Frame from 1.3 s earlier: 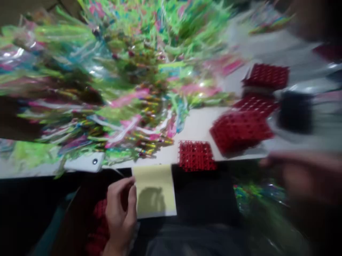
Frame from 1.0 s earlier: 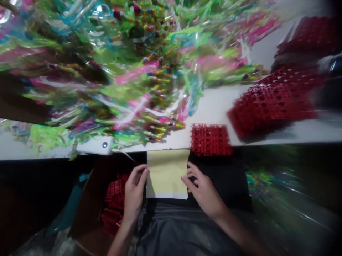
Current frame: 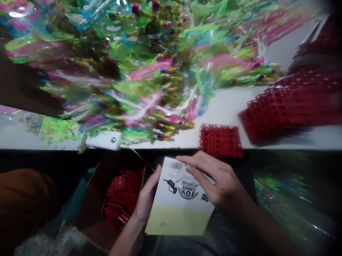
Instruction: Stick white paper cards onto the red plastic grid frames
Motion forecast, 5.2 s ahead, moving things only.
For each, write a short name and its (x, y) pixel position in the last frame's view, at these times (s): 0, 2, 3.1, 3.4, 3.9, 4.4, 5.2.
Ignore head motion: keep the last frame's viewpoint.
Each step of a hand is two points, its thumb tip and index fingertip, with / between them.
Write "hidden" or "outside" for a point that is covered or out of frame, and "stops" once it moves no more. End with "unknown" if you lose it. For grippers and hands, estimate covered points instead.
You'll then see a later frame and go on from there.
folded stack of yellow-backed label sheets: (179, 199) (170, 172) (181, 179) stops
white Toy Candy paper card: (184, 185) (286, 181) (228, 161) (231, 163) (224, 164) (224, 141) (218, 139)
right hand: (189, 169)/(177, 163) (288, 168)/(283, 155) (259, 158)/(261, 159) (265, 165)/(258, 167) (270, 174)/(255, 173) (247, 147)/(247, 145) (240, 145)/(238, 142)

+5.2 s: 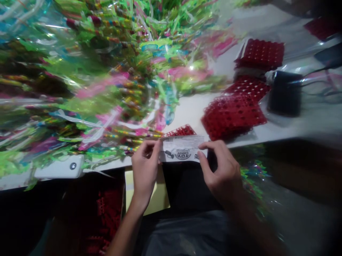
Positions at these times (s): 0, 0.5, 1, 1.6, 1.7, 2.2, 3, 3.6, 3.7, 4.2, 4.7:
white Toy Candy paper card: (183, 149) (179, 153) (181, 151) (180, 152) (180, 151) (181, 152) (179, 151) (178, 151) (178, 151) (181, 156) (186, 170)
red plastic grid frame: (181, 132) (181, 132) (181, 132) (181, 132) (181, 132) (181, 132) (181, 132) (181, 132) (181, 132) (182, 160) (184, 204)
left hand: (162, 141)/(161, 147) (157, 148)/(156, 152) (161, 148)/(161, 153) (159, 146)/(159, 152) (159, 146)/(159, 153) (160, 146)/(161, 153) (159, 143)/(159, 152) (158, 143)/(159, 153) (159, 144)/(159, 154) (157, 156)/(151, 157) (156, 182)/(144, 176)
right hand: (202, 152)/(200, 150) (199, 154)/(198, 154) (199, 149)/(198, 149) (198, 149)/(196, 149) (198, 148)/(197, 147) (201, 147)/(199, 142) (199, 146)/(195, 143) (197, 147)/(194, 143) (197, 147)/(194, 143) (203, 158)/(204, 150) (204, 170)/(232, 134)

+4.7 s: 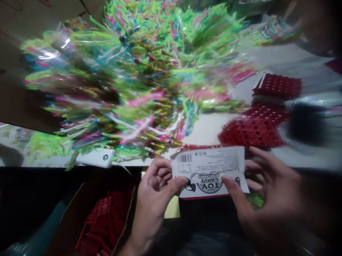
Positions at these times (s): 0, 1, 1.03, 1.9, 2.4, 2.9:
white Toy Candy paper card: (207, 171) (214, 183) (209, 189) (190, 154) (198, 158) (198, 153)
red plastic grid frame: (206, 197) (209, 166) (207, 169) (191, 154) (199, 157) (203, 185)
left hand: (184, 175)/(171, 171) (182, 176)/(173, 147) (187, 181)/(180, 154) (186, 183)/(192, 183) (184, 186)/(192, 186) (184, 171)/(179, 157)
right hand: (223, 176)/(249, 149) (235, 179)/(222, 170) (234, 180)/(220, 171) (229, 177)/(253, 150) (220, 178)/(207, 164) (217, 192)/(214, 154)

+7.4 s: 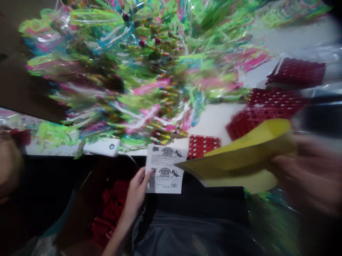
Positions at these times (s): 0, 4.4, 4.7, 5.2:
folded stack of yellow-backed label sheets: (166, 169) hidden (196, 181) (168, 178)
white Toy Candy paper card: (167, 156) hidden (221, 175) (176, 186)

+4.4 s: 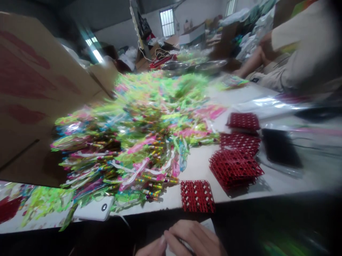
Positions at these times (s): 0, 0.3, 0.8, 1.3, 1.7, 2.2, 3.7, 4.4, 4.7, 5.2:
folded stack of yellow-backed label sheets: hidden (191, 244) (165, 244) (163, 247) (174, 243) stops
white Toy Candy paper card: hidden (207, 232) (166, 254) (256, 239) (203, 244) (211, 221) (197, 195) stops

